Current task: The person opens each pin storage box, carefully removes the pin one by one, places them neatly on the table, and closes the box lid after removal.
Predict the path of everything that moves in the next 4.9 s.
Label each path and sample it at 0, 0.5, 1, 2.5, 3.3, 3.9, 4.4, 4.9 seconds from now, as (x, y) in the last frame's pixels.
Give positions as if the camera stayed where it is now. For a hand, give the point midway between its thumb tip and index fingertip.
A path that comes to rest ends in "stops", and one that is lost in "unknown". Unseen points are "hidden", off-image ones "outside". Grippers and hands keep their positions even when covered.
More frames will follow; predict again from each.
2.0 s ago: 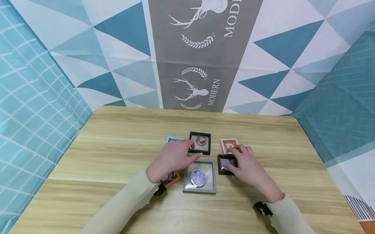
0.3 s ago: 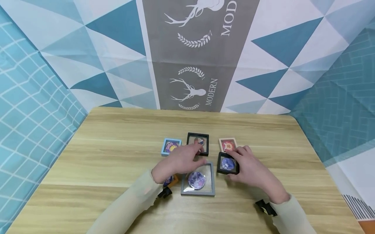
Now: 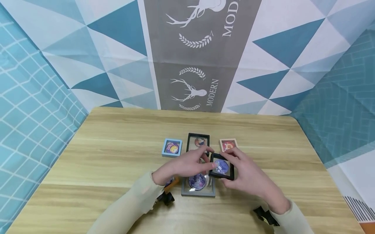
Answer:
small black pin box: (221, 166) (220, 163) (222, 160) (221, 152) (221, 152) (218, 154) (214, 156) (211, 155)
small blue round pin: (221, 166) (219, 163) (222, 159) (220, 152) (220, 153) (217, 155) (212, 157) (209, 158)
left hand: (213, 159) (213, 159) (218, 164) (214, 158) (213, 159) (210, 150) (206, 144) (202, 145)
right hand: (218, 167) (217, 164) (219, 164) (222, 152) (224, 152) (222, 158) (215, 168) (214, 168)

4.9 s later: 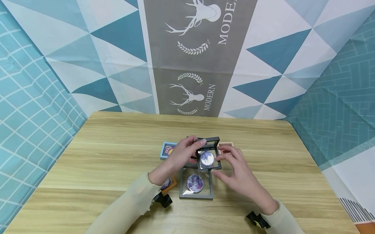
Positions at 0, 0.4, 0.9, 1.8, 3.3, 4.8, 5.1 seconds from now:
small black pin box: (209, 156) (213, 162) (213, 161) (206, 156) (209, 161) (214, 159) (214, 161)
small blue round pin: (207, 159) (211, 165) (213, 167) (203, 205) (199, 221) stops
left hand: (200, 146) (207, 150) (205, 150) (200, 146) (202, 149) (203, 148) (204, 155)
right hand: (211, 169) (210, 166) (214, 167) (200, 204) (218, 159) (220, 153) (220, 157)

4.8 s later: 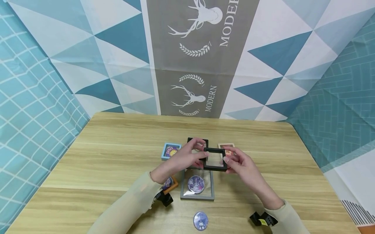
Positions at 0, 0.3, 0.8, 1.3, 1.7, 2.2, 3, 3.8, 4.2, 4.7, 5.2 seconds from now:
small black pin box: (215, 159) (215, 161) (223, 173) (229, 173) (233, 173) (232, 175) (230, 177) stops
large gray pin box: (197, 184) (197, 184) (197, 184) (197, 184) (197, 184) (197, 183) (206, 170) (216, 161) (217, 159) (216, 148) (218, 149)
large purple round pin: (196, 185) (196, 185) (196, 185) (196, 185) (196, 185) (197, 183) (204, 171) (214, 161) (215, 159) (214, 149) (215, 149)
left hand: (205, 149) (206, 156) (202, 165) (192, 181) (190, 184) (191, 183) (197, 172) (206, 159) (206, 159) (205, 150) (206, 152)
right hand: (221, 154) (221, 157) (228, 168) (233, 168) (236, 168) (235, 171) (229, 161) (229, 153) (230, 152) (224, 151) (225, 152)

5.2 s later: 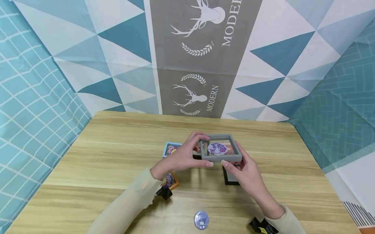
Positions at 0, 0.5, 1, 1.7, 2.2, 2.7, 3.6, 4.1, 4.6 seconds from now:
large gray pin box: (220, 148) (219, 149) (218, 150) (213, 154) (211, 157) (214, 164) (208, 162) stops
large purple round pin: (217, 149) (216, 150) (215, 150) (210, 154) (209, 159) (213, 168) (216, 174) (218, 200) (220, 216)
left hand: (208, 151) (208, 154) (207, 155) (202, 142) (200, 140) (205, 145) (202, 146) stops
right hand: (227, 151) (226, 152) (223, 153) (218, 157) (217, 159) (211, 170) (216, 172) (214, 196) (216, 211)

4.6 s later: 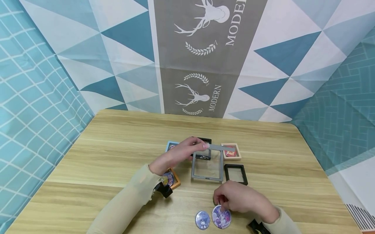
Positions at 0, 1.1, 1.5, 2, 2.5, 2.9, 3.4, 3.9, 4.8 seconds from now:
large gray pin box: (208, 163) (215, 158) (215, 159) (215, 161) (215, 160) (213, 162) (211, 167) (206, 178) (205, 178)
left hand: (203, 147) (204, 155) (204, 160) (205, 161) (201, 150) (199, 153) (197, 159) (192, 167) (190, 168)
right hand: (218, 211) (233, 171) (232, 161) (227, 161) (227, 161) (225, 163) (222, 168) (213, 180) (215, 180)

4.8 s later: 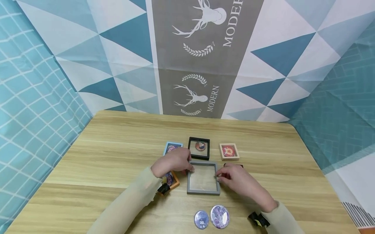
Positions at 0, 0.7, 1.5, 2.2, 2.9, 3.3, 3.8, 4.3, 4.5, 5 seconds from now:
orange pin box: (169, 180) (167, 182) (166, 180) (197, 165) (209, 163) (210, 162) (211, 161) (210, 163) (208, 164) (205, 165)
left hand: (189, 168) (170, 173) (162, 182) (192, 166) (205, 164) (205, 165) (205, 167) (203, 162) (202, 157) (199, 153)
right hand: (214, 179) (213, 179) (212, 179) (209, 167) (210, 163) (212, 162) (213, 162) (213, 161) (211, 164) (207, 172)

